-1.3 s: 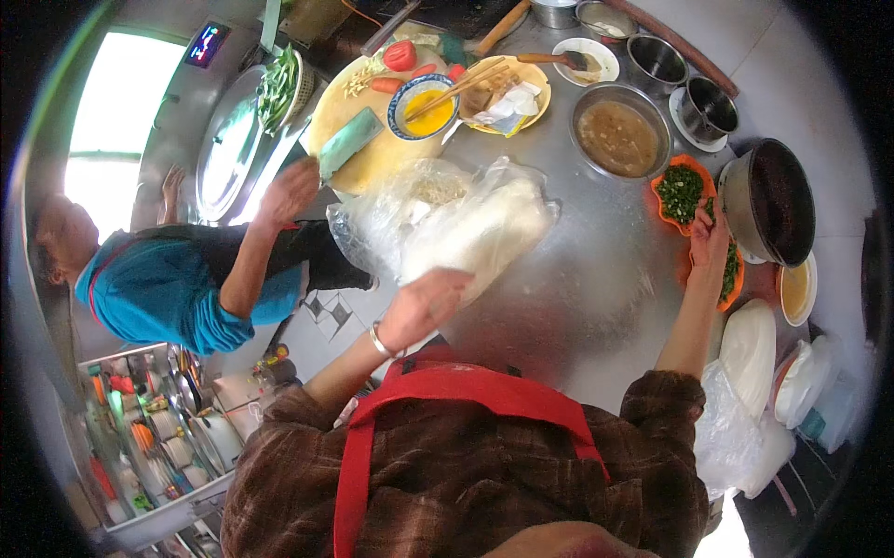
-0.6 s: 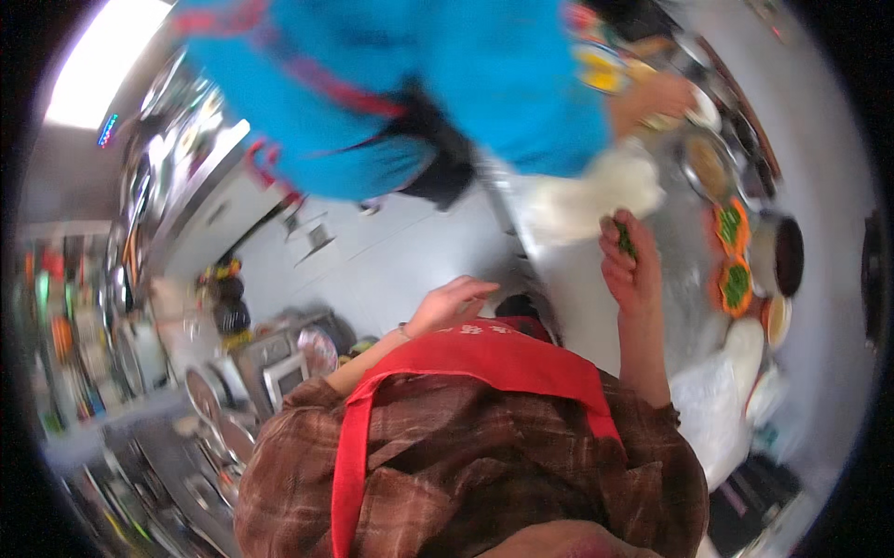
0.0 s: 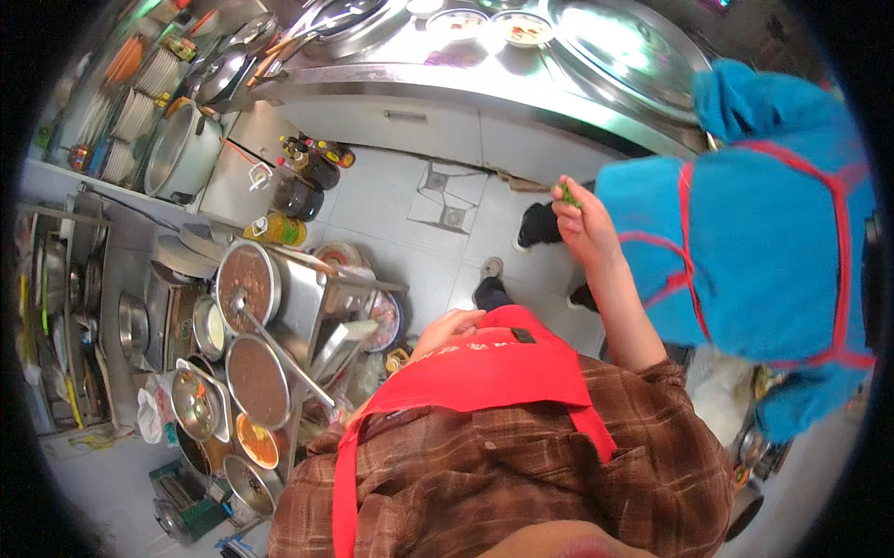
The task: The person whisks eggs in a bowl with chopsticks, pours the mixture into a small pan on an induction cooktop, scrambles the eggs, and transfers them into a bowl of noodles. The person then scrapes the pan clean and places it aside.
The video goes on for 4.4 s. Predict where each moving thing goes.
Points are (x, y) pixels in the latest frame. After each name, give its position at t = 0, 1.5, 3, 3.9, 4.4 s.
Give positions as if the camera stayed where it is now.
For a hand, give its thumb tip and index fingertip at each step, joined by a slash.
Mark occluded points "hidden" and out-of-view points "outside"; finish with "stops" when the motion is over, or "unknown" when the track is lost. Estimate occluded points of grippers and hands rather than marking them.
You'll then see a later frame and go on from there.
pinch of chopped green onions: (568, 195) (496, 38) hidden hidden hidden
left hand: (473, 327)/(482, 314) (353, 51)/(362, 48) (356, 63)/(366, 60) (367, 58)/(377, 58) (377, 62)/(388, 63)
right hand: (574, 183)/(563, 181) (498, 32)/(501, 34) (541, 45)/(548, 46) (487, 36)/(482, 35) (430, 123)/(424, 128)

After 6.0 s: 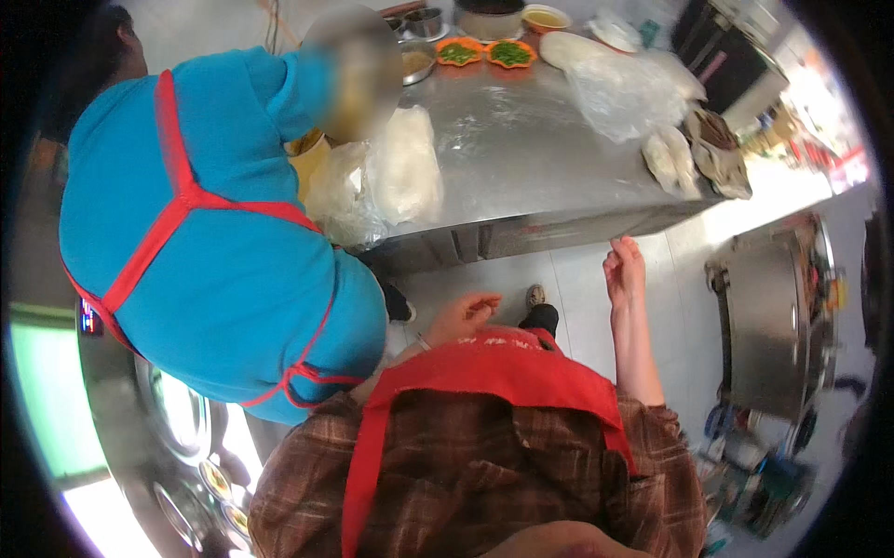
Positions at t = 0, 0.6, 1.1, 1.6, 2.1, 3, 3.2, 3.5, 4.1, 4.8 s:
blue-and-white patterned egg bowl: hidden (305, 132) (305, 132) (305, 132) (306, 136) (373, 102) (399, 97) (423, 94) (424, 98) (429, 100)
pair of wooden chopsticks: hidden (313, 115) (313, 115) (313, 115) (312, 116) (426, 76) (454, 74) (480, 76) (482, 85) (488, 79)
left hand: (492, 314)/(500, 299) (503, 202)/(501, 192) (467, 194)/(462, 188) (323, 165)/(318, 172) (323, 155)/(316, 156) (377, 135)/(367, 135) (397, 130)/(385, 131) (418, 130)/(410, 131) stops
right hand: (614, 243)/(623, 241) (520, 74)/(522, 71) (465, 45)/(464, 42) (406, 57)/(403, 74) (323, 85)/(324, 94) (454, 45)/(447, 51) (480, 48)/(472, 53) (503, 55)/(495, 59) (512, 56)/(504, 60) (511, 56)/(506, 60)

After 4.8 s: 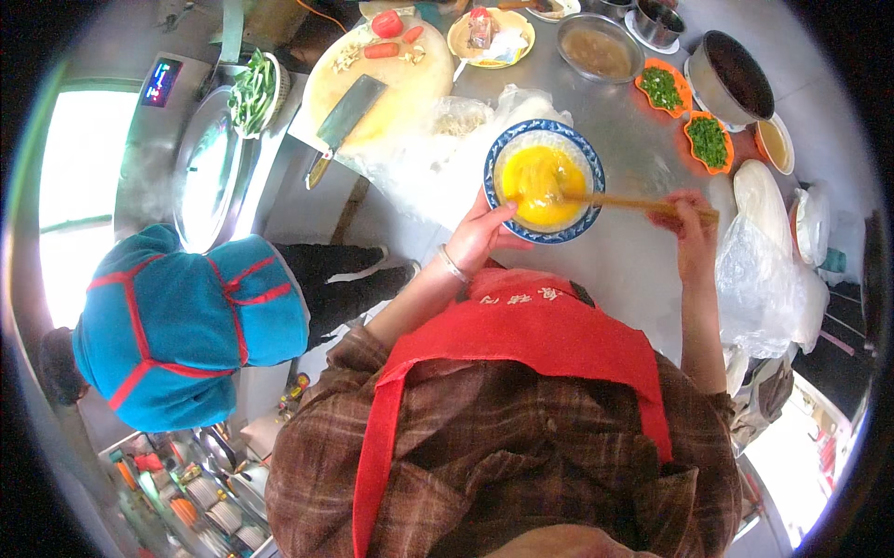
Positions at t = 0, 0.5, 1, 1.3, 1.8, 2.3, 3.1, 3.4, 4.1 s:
blue-and-white patterned egg bowl: (545, 181) (543, 183) (544, 186) (544, 183) (541, 185) (537, 187) (540, 191) (535, 194) (518, 205)
pair of wooden chopsticks: (636, 204) (645, 185) (631, 205) (635, 198) (633, 191) (630, 203) (629, 200) (630, 196) (617, 185)
left hand: (510, 203)/(507, 176) (511, 206)/(506, 177) (510, 208)/(508, 181) (510, 207)/(507, 181) (510, 207)/(509, 182) (506, 213)/(505, 188) (509, 214)/(507, 187) (509, 216)/(503, 188) (496, 227)/(487, 198)
right hand: (686, 199)/(678, 195) (686, 198)/(677, 194) (690, 194)/(679, 190) (679, 199)/(670, 198) (691, 189)/(681, 188) (683, 190)/(673, 189) (688, 189)/(680, 186) (681, 190)/(674, 187) (666, 183)/(662, 177)

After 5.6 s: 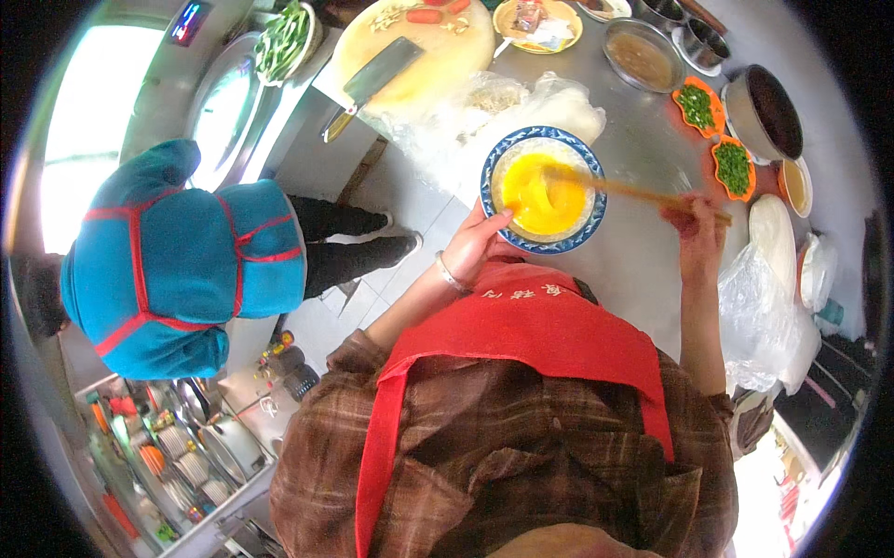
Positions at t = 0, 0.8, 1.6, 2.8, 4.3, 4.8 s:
blue-and-white patterned egg bowl: (543, 190) (568, 184) (603, 176) (606, 166) (529, 214) (486, 214)
pair of wooden chopsticks: (636, 194) (658, 199) (678, 235) (684, 225) (583, 208) (539, 207)
left hand: (509, 212)/(510, 185) (533, 202)/(535, 179) (567, 182)/(574, 167) (569, 160)/(577, 153) (500, 242)/(491, 208) (453, 248)/(447, 211)
right hand: (687, 201)/(678, 198) (705, 222)/(697, 216) (712, 251)/(702, 250) (708, 245)/(696, 235) (626, 187)/(605, 175) (579, 194)/(564, 184)

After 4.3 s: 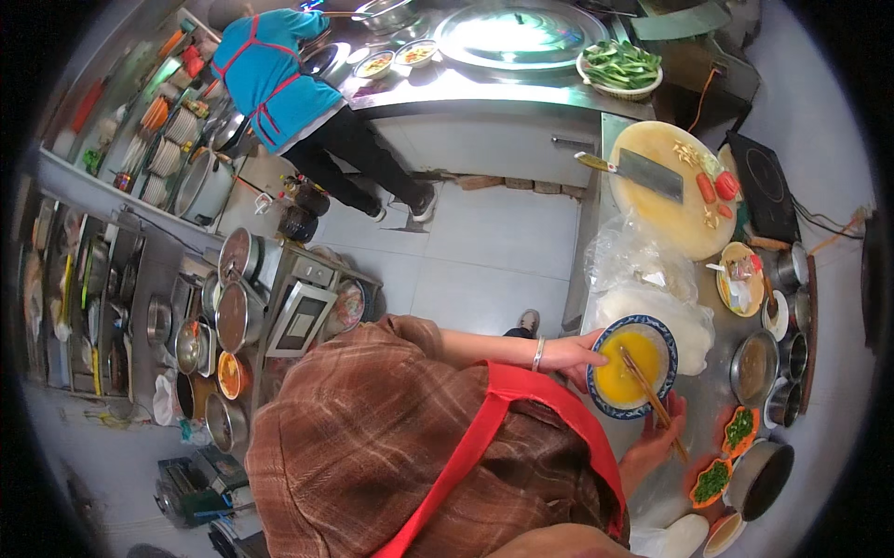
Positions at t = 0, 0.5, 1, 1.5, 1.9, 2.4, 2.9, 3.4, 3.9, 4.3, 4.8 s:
blue-and-white patterned egg bowl: (631, 367) (618, 337) (590, 269) (569, 237) (588, 249) (629, 291) (674, 329) (687, 336) (682, 343) (681, 353) (675, 342)
pair of wooden chopsticks: (652, 400) (640, 371) (618, 300) (605, 269) (622, 280) (659, 325) (684, 368) (688, 378) (691, 379) (689, 387) (682, 377)
steel cleaver: (644, 173) (644, 173) (644, 173) (644, 173) (644, 173) (644, 173) hidden hidden hidden (636, 177) (648, 195)
left hand: (609, 361)/(619, 336) (588, 329)/(602, 305) (556, 264)/(572, 245) (536, 228)/(551, 211) (553, 242)/(566, 231) (599, 275)/(614, 267) (658, 302)/(665, 301) (679, 305)/(684, 304) (653, 254)/(662, 245) (583, 174)/(594, 161) (602, 163)/(613, 162)
right hand: (686, 419)/(681, 400) (670, 393)/(664, 378) (653, 311)/(645, 302) (639, 273)/(629, 267) (655, 285)/(645, 276) (671, 316)/(683, 301) (695, 363)/(699, 355) (702, 373)/(699, 371) (703, 377)/(702, 373) (702, 384)/(702, 378) (696, 374)/(695, 371)

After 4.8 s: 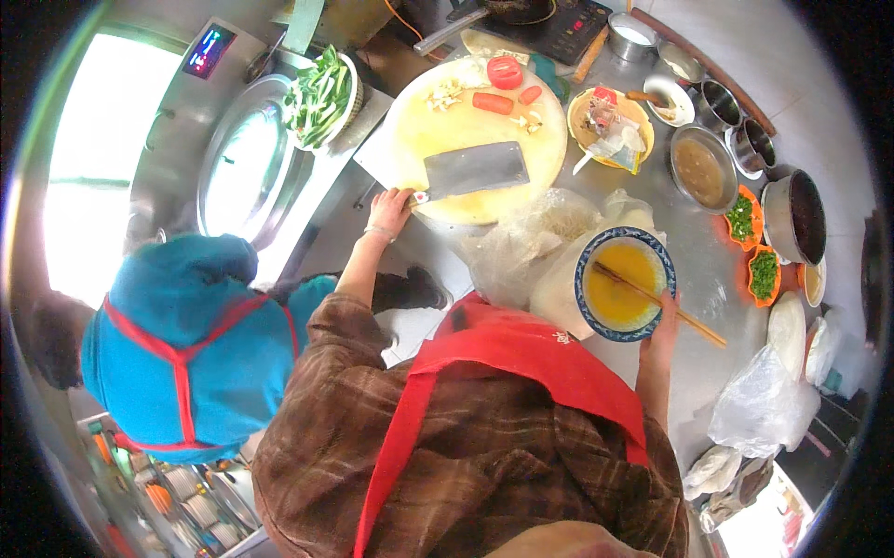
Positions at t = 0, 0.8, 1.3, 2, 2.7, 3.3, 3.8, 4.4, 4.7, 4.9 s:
blue-and-white patterned egg bowl: (624, 283) (449, 137) (417, 115) (423, 54) (435, 41) stops
pair of wooden chopsticks: (659, 303) (497, 159) (435, 121) (491, 68) (505, 57) (519, 56) (504, 73) (508, 72) (510, 68) (516, 58)
steel cleaver: (468, 172) (428, 93) stops
left hand: (408, 206)/(413, 192) (407, 127)/(428, 118) (378, 112)/(396, 104) (391, 54)/(407, 48) (406, 40)/(421, 35) stops
right hand: (668, 292)/(665, 277) (496, 139)/(507, 131) (440, 122)/(440, 111) (523, 60)/(512, 73) (545, 47)/(534, 55) (558, 52)/(544, 62) stops

